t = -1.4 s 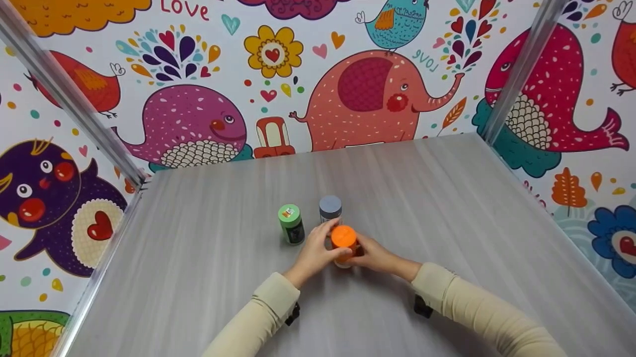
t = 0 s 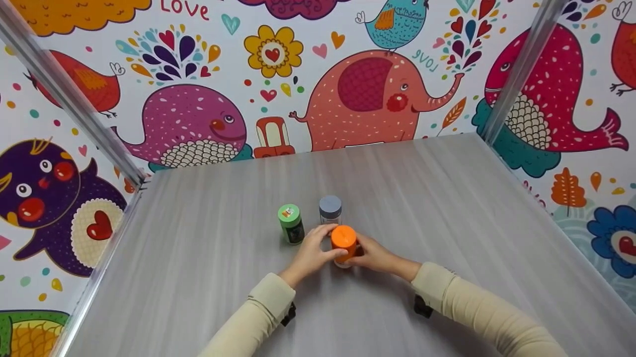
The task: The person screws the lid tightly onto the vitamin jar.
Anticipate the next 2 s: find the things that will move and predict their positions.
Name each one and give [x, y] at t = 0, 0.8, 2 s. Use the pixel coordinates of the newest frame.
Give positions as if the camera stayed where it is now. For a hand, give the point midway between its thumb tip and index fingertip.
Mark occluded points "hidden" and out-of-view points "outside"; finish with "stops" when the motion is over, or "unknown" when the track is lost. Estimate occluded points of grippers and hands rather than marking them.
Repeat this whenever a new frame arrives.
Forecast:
vitamin jar with orange lid: [344, 245] [344, 245] [357, 227]
left hand: [343, 242] [347, 241] [319, 243]
right hand: [341, 251] [339, 252] [354, 234]

